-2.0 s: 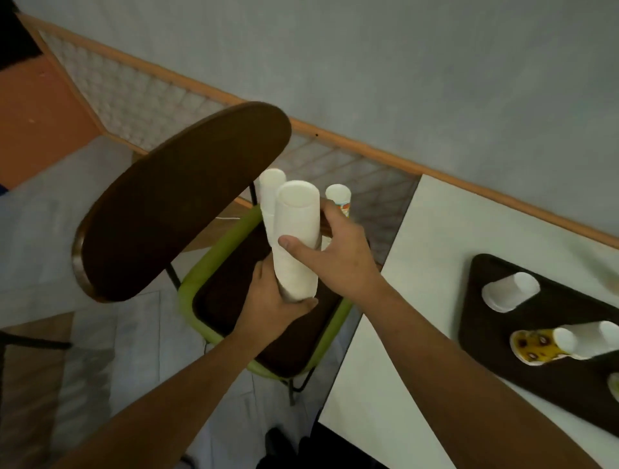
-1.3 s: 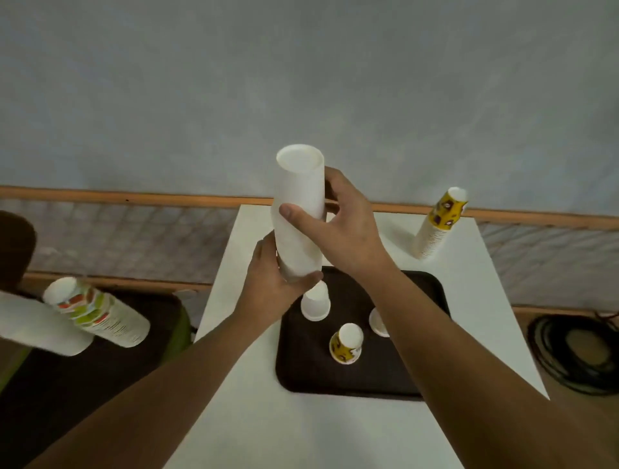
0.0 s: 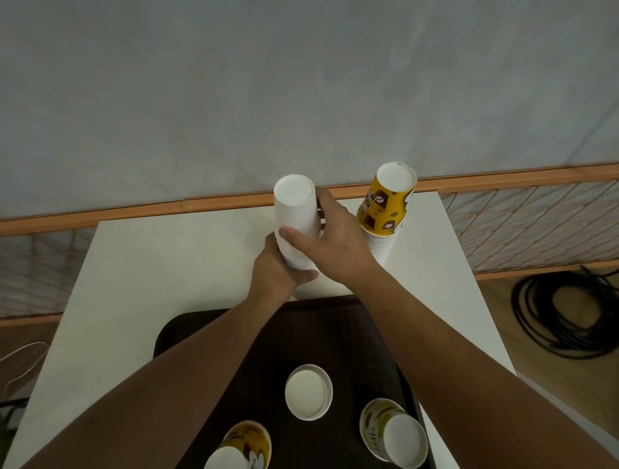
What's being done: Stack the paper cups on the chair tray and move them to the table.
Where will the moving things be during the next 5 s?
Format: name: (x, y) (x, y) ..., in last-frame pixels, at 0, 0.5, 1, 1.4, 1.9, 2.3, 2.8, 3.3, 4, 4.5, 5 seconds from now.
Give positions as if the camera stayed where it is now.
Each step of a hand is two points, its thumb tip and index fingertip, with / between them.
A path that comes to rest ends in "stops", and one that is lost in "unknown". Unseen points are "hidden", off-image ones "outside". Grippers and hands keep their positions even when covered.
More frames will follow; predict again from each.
stack of white paper cups: (296, 220) (318, 224) stops
stack of green and orange patterned cups: outside outside outside outside outside outside outside outside (175, 232) (227, 227) (233, 227)
left hand: (322, 266)/(286, 232) (271, 285)/(224, 228) outside outside outside outside outside outside (183, 309)/(158, 264) (250, 272)/(225, 243) (253, 280)/(231, 251)
right hand: (281, 228)/(304, 190) (246, 227)/(312, 150) outside outside outside outside outside outside (68, 261)/(115, 210) (183, 242)/(208, 204) (195, 241)/(220, 202)

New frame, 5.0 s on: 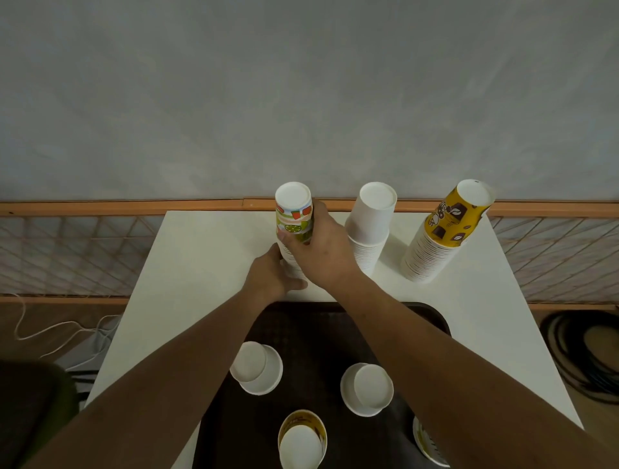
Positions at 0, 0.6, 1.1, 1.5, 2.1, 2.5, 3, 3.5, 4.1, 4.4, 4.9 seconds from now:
stack of white paper cups: outside outside outside outside outside outside outside (42, 266) (210, 228) (216, 231) (212, 234)
left hand: (312, 278)/(290, 249) (206, 312)/(171, 269) outside outside outside outside outside (101, 349)/(68, 297) (238, 285)/(218, 277) (232, 275)/(220, 282) (196, 277)/(176, 253)
right hand: (280, 233)/(302, 201) (181, 270)/(199, 221) outside outside outside outside outside outside (179, 228)/(212, 198) (190, 232)/(221, 202) (176, 256)/(227, 202)

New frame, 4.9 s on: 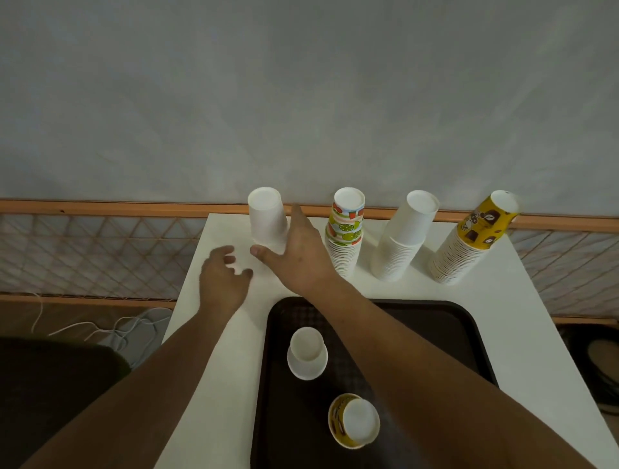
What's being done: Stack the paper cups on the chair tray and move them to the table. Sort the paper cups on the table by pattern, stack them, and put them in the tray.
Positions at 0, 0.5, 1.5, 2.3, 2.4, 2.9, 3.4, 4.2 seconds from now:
stack of yellow patterned cups: (473, 238) (473, 238) (452, 237) (473, 231) (482, 229) (476, 244) (341, 303) (316, 336)
left hand: (251, 270)/(232, 249) (386, 236)/(366, 190) (513, 212)/(506, 192) (556, 197)/(544, 177) (577, 191)/(563, 169) outside/(538, 239) (436, 460)/(362, 336) (350, 436)/(299, 356)
right hand: (252, 246)/(291, 203) (531, 287)/(542, 264) (444, 275)/(476, 250) (472, 288)/(489, 250) (482, 284)/(496, 250) (504, 342)/(502, 277) outside/(360, 379) (332, 362)/(341, 294)

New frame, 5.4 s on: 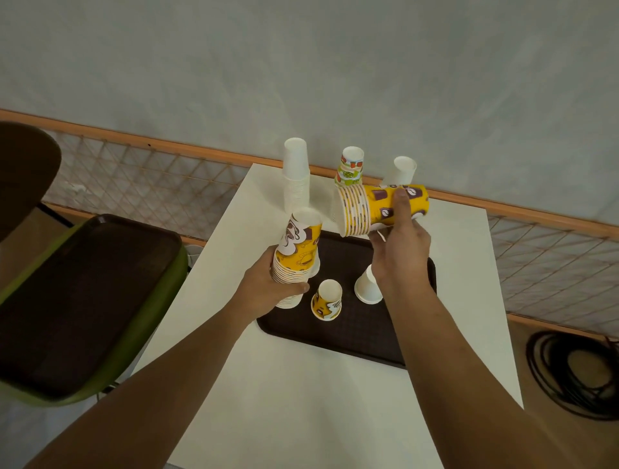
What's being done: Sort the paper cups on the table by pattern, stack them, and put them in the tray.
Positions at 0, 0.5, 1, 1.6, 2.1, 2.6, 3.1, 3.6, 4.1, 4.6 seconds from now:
stack of yellow patterned cups: (295, 257) (282, 271) (274, 278) (276, 268) (287, 267) (284, 291) (293, 276) (288, 279) (284, 280) (281, 282)
short stack of yellow patterned cups: (381, 208) (383, 278) (336, 287) (326, 308) (326, 308) (326, 308) (326, 308) (326, 308) (326, 308) hidden
short stack of yellow patterned cups: hidden hidden hidden hidden hidden (297, 238) (357, 237) (381, 270) (339, 274) (326, 284)
left hand: (307, 285)/(291, 248) (298, 300)/(279, 262) (290, 307)/(274, 273) (292, 298)/(275, 265) (301, 293)/(280, 263) (300, 295)/(282, 264) (305, 296)/(288, 266) (299, 301)/(284, 272) (296, 303)/(280, 273) (294, 305)/(277, 275)
right hand: (395, 194)/(391, 197) (397, 269)/(396, 272) (326, 282)/(350, 271) (331, 290)/(367, 258) (282, 246)/(300, 226) (293, 225)/(310, 210) (371, 229)/(364, 232) (392, 262)/(398, 262) (330, 273)/(355, 257) (315, 286)/(337, 266)

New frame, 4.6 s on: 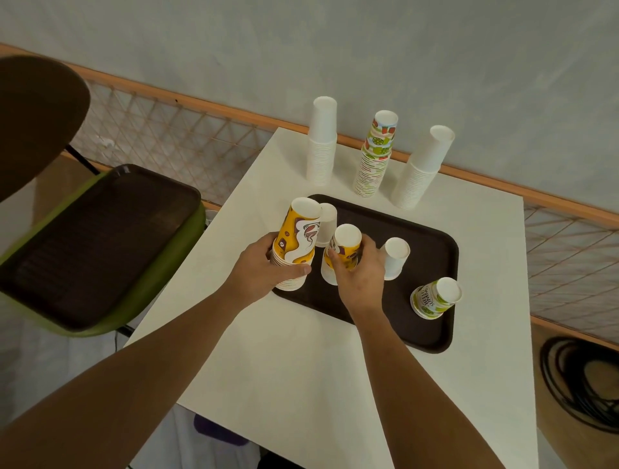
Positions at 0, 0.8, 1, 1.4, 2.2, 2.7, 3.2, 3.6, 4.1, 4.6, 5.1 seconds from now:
stack of yellow patterned cups: (296, 243) (298, 228) (293, 228) (294, 227) (304, 239) (299, 238) (302, 235) (308, 229) (320, 222) (403, 197) (354, 226)
short stack of yellow patterned cups: hidden hidden hidden hidden (388, 192) (374, 223) (351, 238) (349, 239) (349, 239) (349, 239) hidden
left hand: (307, 267)/(293, 236) (310, 257)/(293, 227) (310, 266)/(287, 227) (312, 264)/(290, 226) (315, 266)/(298, 237) (314, 264)/(296, 236) (317, 259)/(300, 231) (321, 257)/(304, 227) (330, 260)/(311, 221) (310, 247)/(304, 231) (312, 191)/(309, 189)
right hand: (331, 252)/(356, 234) (290, 216)/(315, 194) (281, 212)/(304, 194) (286, 206)/(309, 188) (402, 182)/(399, 179) (367, 219)/(388, 217) (336, 250)/(363, 227) (310, 222)/(342, 199) (309, 216)/(329, 209) (399, 185)/(416, 188) (336, 231)/(366, 215)

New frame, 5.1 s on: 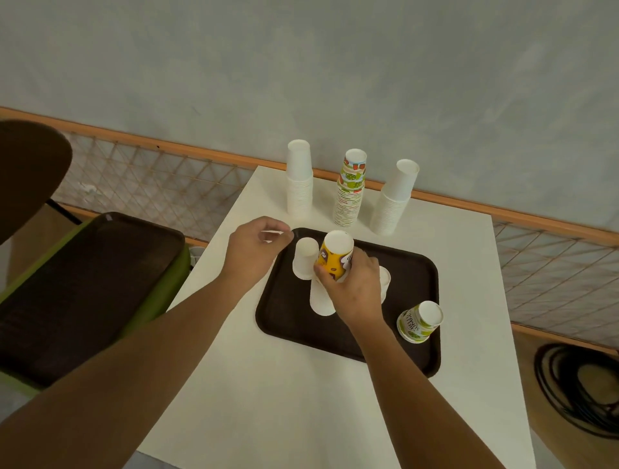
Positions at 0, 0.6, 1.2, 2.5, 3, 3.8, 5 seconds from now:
stack of white paper cups: (300, 180) (300, 180) (298, 173) (271, 168) (280, 198) (290, 190) (281, 213)
left hand: (290, 232)/(287, 230) (302, 174)/(286, 159) (308, 214)/(284, 192) (289, 234)/(262, 211) (283, 265)/(257, 228) (291, 246)/(270, 218) (288, 249)/(268, 221)
right hand: (317, 267)/(343, 248) (376, 167)/(372, 155) (283, 166)/(303, 151) (250, 139)/(280, 130) (263, 170)/(288, 144) (288, 155)/(302, 141) (323, 117)/(325, 123)

